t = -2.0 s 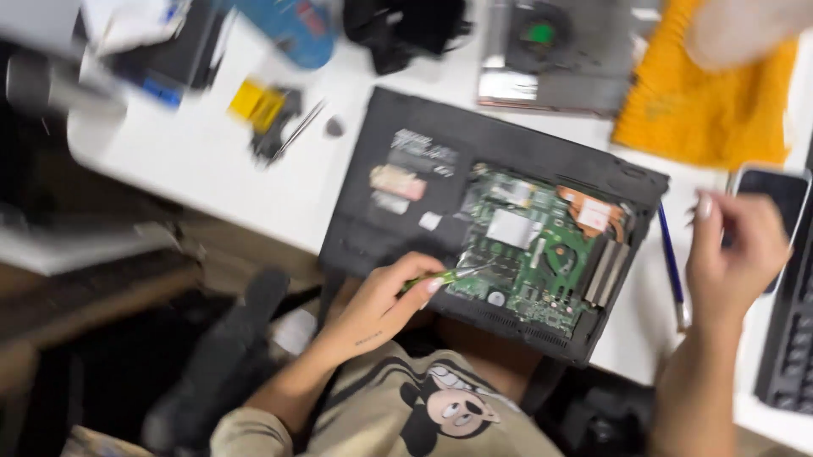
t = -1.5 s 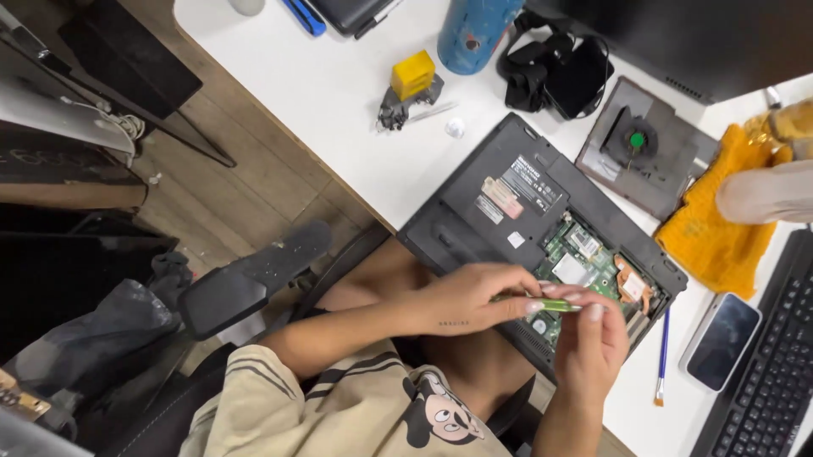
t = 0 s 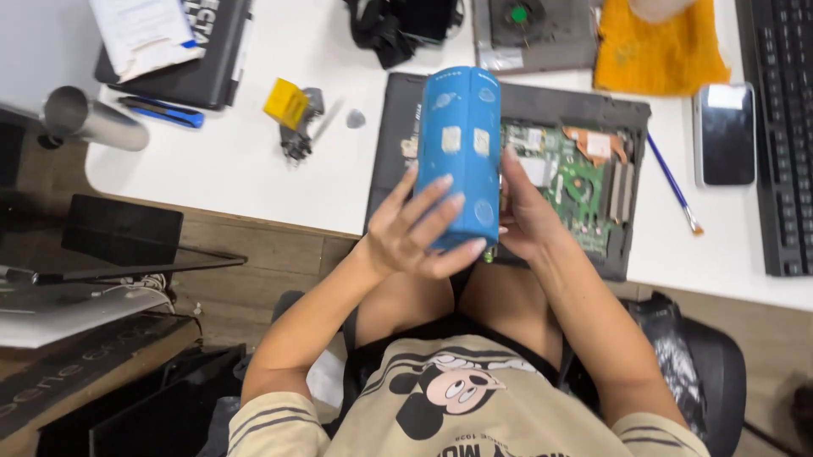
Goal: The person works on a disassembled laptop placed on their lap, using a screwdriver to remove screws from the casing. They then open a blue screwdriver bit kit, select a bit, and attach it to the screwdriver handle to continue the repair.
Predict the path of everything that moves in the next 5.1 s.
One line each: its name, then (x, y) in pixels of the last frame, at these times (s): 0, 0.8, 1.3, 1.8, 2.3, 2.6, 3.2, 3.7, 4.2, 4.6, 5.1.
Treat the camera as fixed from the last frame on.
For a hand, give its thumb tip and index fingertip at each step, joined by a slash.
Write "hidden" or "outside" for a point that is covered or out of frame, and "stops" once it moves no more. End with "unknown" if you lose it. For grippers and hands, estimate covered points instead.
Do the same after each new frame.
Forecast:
blue screwdriver bit case: (459, 157) (498, 202) (475, 212) (469, 196) (456, 198) (453, 187) (440, 188) (443, 182) stops
green screwdriver handle: (490, 251) hidden hidden hidden hidden hidden hidden hidden hidden (549, 248) (523, 269)
long thin screwdriver bit: hidden hidden hidden hidden hidden hidden hidden hidden hidden (557, 202) (508, 229)
left hand: (472, 237)/(489, 248) (535, 214)/(488, 143) (493, 206)/(471, 161) (473, 201)/(449, 142) (451, 189)/(448, 156) (422, 169)/(436, 155) (381, 146)/(388, 167) (372, 144)/(388, 150) (370, 153)/(370, 133) (375, 157)/(359, 137) (438, 199)/(426, 154)
right hand: (515, 155)/(465, 185) (511, 189)/(510, 161) (489, 185)/(507, 176) (473, 182)/(484, 187) (474, 178)/(481, 185) (498, 155)/(498, 178) (509, 151)/(525, 177) (528, 152)/(543, 179) (575, 155)/(567, 153) (550, 215)/(529, 215) (506, 236)/(485, 234)

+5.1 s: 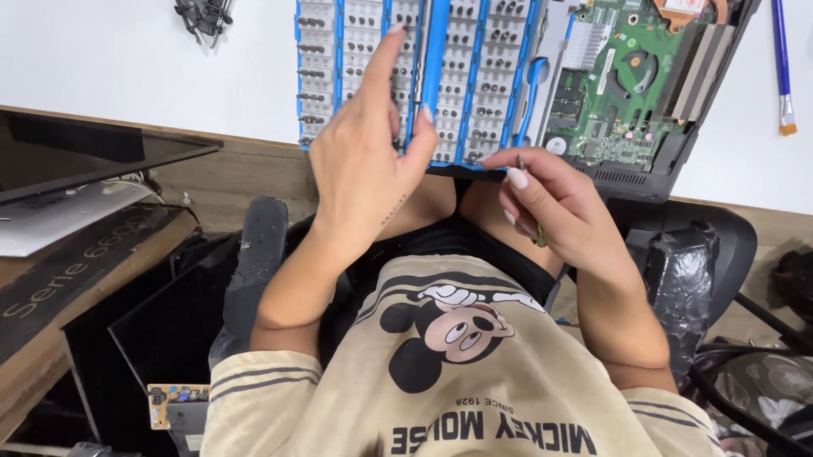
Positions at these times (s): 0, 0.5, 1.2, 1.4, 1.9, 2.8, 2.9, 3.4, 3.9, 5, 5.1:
green screwdriver handle: (536, 222) (494, 207) (525, 229) (516, 237) (527, 231) (540, 224) (541, 224) (525, 209) (506, 209) hidden hidden
long thin screwdriver bit: (521, 163) hidden hidden hidden (484, 218) (491, 210) (492, 208) (479, 187) hidden hidden hidden
left hand: (419, 112)/(397, 40) (481, 198)/(481, 164) (446, 207)/(437, 204) (477, 223)/(462, 226) (480, 203)/(466, 201) (448, 133)/(447, 138) (447, 131)/(445, 140) (435, 133)/(443, 137) (433, 124)/(442, 136) (455, 134)/(460, 139) (456, 144)/(461, 146)
right hand: (516, 175)/(486, 167) (482, 216)/(464, 212) (482, 242)/(477, 216) (463, 241)/(466, 221) (481, 223)/(482, 214) (492, 220)/(485, 195) (491, 218)/(484, 193) (483, 195)/(480, 165) (488, 199)/(475, 155) (508, 197)/(491, 162) (504, 195)/(487, 160)

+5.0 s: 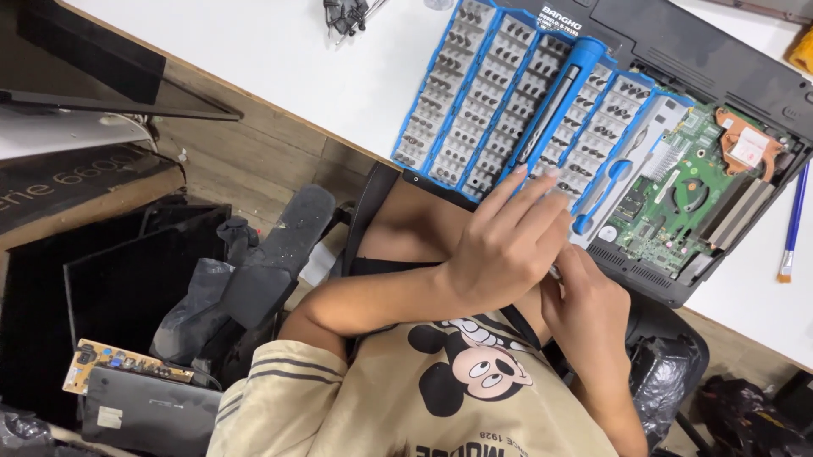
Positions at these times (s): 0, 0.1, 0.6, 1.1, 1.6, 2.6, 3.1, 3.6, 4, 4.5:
green screwdriver handle: hidden hidden (602, 272) (588, 248) (590, 240) (638, 278) (642, 295) (635, 297) (632, 292) (629, 289)
left hand: (562, 210)/(561, 215) (561, 219)/(561, 221) (496, 220)/(498, 210) (509, 226)/(513, 213) (509, 226)/(506, 205) (537, 200)/(546, 209) (537, 198)/(555, 202) (529, 204)/(548, 204) (537, 221)/(554, 204) (547, 194)/(538, 208)
right hand: (551, 269)/(547, 234) (551, 267)/(547, 232) (555, 237)/(556, 224) (546, 202)/(542, 202) (548, 193)/(544, 194) (588, 233)/(592, 238) (592, 256)/(595, 257) (589, 260)/(587, 262) (584, 257)/(585, 258) (572, 247)/(579, 247)

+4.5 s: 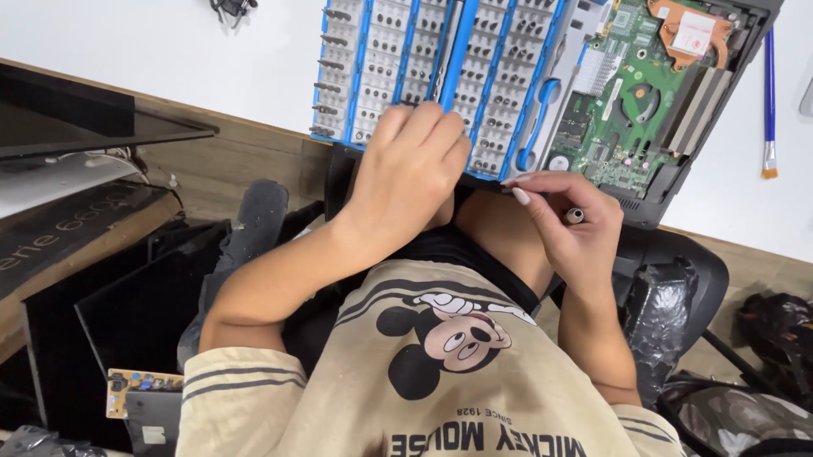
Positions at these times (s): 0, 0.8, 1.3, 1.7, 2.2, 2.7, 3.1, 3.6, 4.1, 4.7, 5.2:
blue screwdriver bit case: (451, 69) (451, 69) (455, 72) (461, 75) (455, 75) (458, 75) (457, 75) (451, 81) stops
left hand: (460, 131)/(458, 149) (467, 96)/(436, 40) (462, 103)/(448, 20) (429, 85)/(423, 18) (391, 92)/(376, 39) (405, 99)/(392, 39) (401, 95)/(382, 37) (402, 93)/(385, 47) (397, 91)/(381, 44) (404, 86)/(386, 44) (408, 89)/(390, 48)

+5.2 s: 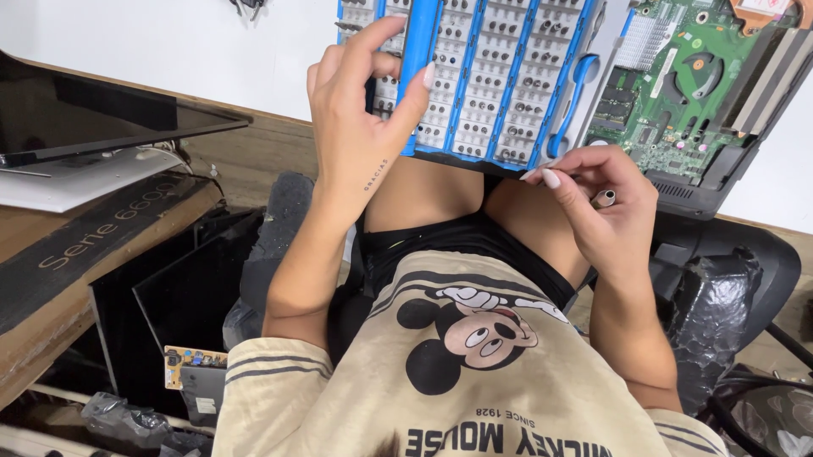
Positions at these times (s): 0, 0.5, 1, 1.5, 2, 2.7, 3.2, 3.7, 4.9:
green screwdriver handle: (603, 198) (607, 199) (612, 207) (608, 208) (604, 205) (619, 169) (515, 63) (500, 75) (497, 203)
left hand: (426, 74)/(406, 30) (434, 102)/(432, 90) (446, 135)/(441, 132) (443, 130)/(436, 142) (438, 130)/(437, 138) (412, 142)/(417, 143) (365, 161)/(370, 157) (345, 152)/(347, 150) (447, 204)/(450, 201)
right hand: (545, 170)/(557, 173) (551, 171)/(560, 172) (556, 182)/(563, 183) (547, 181)/(554, 179) (543, 176)/(550, 176) (538, 128)/(543, 132) (460, 44)/(456, 48) (470, 50)/(448, 63) (474, 197)/(467, 192)

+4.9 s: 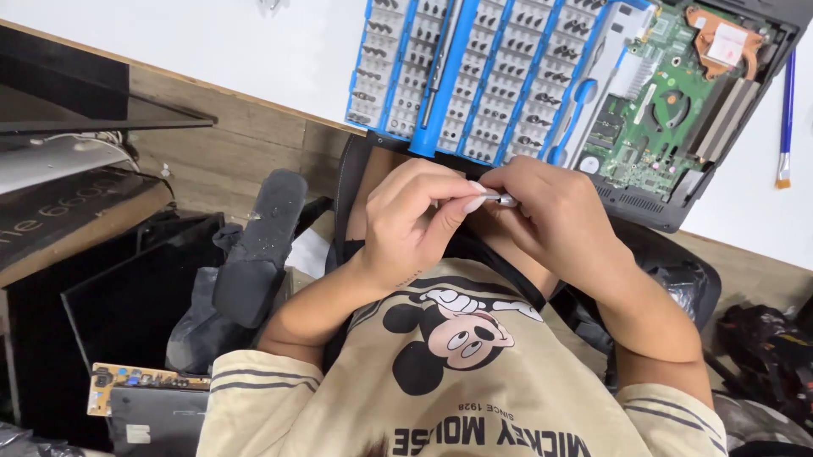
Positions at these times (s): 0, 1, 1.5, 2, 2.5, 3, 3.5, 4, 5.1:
green screwdriver handle: (511, 201) (590, 218) (755, 165) outside outside hidden hidden hidden hidden
short metal screwdriver bit: (490, 196) hidden hidden outside outside hidden hidden hidden hidden
left hand: (481, 192)/(484, 189) (555, 212)/(555, 202) (644, 166)/(650, 156) outside outside outside outside outside outside
right hand: (489, 193)/(482, 189) (569, 232)/(576, 195) (735, 159)/(727, 151) outside outside outside outside outside outside

